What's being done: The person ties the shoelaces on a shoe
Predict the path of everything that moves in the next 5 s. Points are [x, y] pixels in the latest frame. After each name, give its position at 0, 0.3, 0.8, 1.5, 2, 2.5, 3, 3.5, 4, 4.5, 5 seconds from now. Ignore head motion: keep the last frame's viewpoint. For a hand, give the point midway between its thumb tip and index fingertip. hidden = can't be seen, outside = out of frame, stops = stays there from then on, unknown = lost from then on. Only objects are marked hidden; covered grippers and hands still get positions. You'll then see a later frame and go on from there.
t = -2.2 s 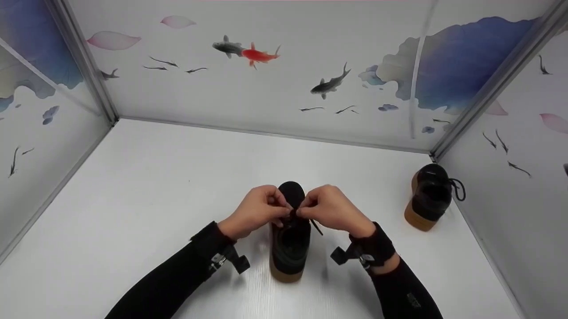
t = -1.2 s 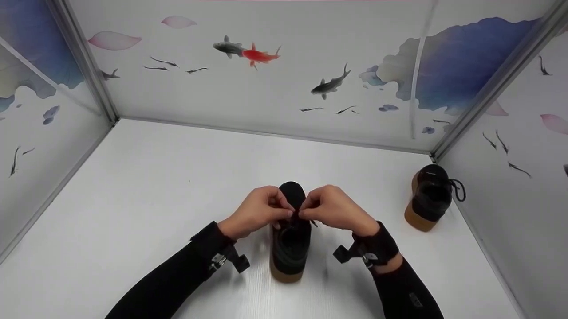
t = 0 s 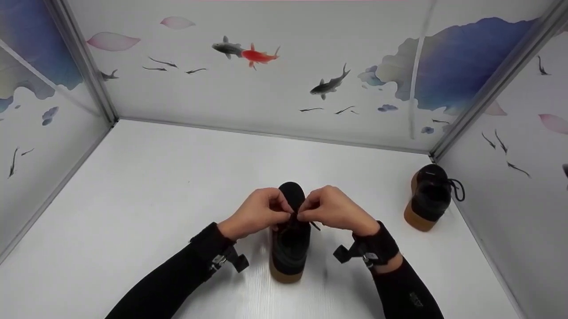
left hand: [293, 215] [291, 215] [290, 216] [291, 218] [286, 220] stops

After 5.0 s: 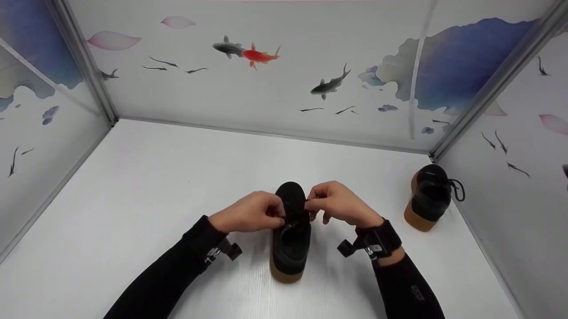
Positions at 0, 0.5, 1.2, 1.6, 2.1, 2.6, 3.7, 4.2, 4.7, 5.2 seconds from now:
right hand: [311, 209] [311, 207] [310, 209] [311, 213] [315, 207] [308, 218] [323, 227] [326, 230] stops

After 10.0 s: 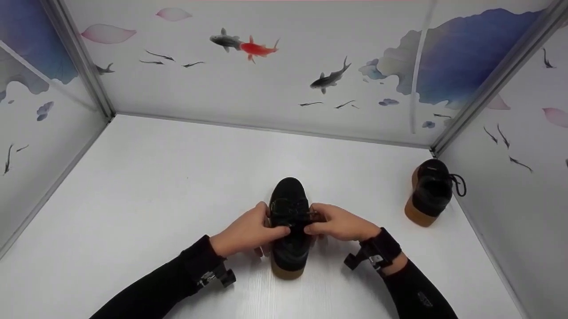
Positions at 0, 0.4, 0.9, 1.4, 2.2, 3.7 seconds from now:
black shoe with tan sole: [291, 229] [291, 224] [319, 200] [357, 181] [382, 176] hidden
black shoelace: [295, 216] [295, 212] [323, 183] [362, 171] [389, 167] hidden
left hand: [285, 227] [289, 226] [313, 200] [349, 197] [371, 197] unknown
right hand: [310, 227] [313, 224] [341, 197] [379, 182] [407, 180] unknown

